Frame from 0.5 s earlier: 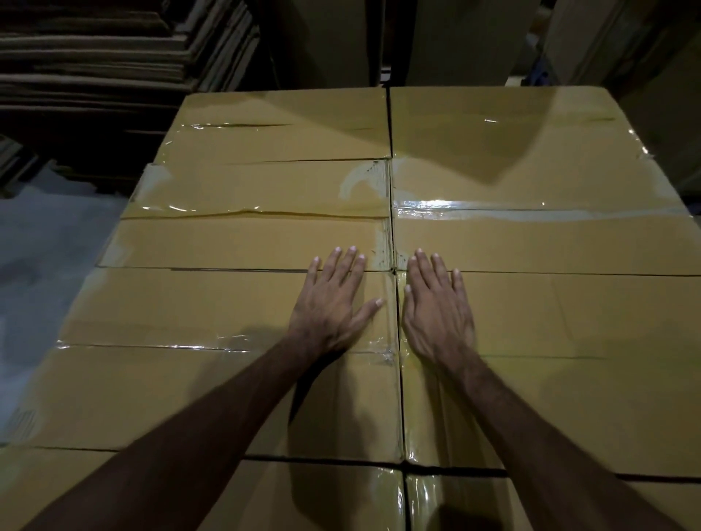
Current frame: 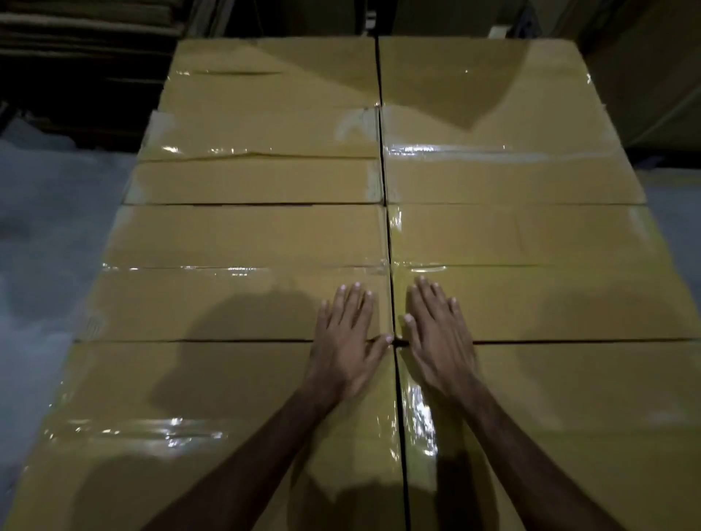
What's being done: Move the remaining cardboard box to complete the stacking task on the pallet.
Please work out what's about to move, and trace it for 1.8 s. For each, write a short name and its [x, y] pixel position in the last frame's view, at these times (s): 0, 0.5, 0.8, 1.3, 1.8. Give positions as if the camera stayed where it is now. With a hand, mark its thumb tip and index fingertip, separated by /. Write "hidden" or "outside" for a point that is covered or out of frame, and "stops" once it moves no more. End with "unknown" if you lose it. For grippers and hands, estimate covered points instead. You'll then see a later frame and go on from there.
left hand: [386, 333]/[366, 293] [385, 362]/[375, 325] [385, 362]/[375, 327] [386, 273]/[374, 244] [369, 150]/[361, 129]
right hand: [410, 314]/[416, 284] [408, 359]/[415, 325] [407, 360]/[414, 327] [406, 275]/[409, 250] [386, 145]/[395, 129]

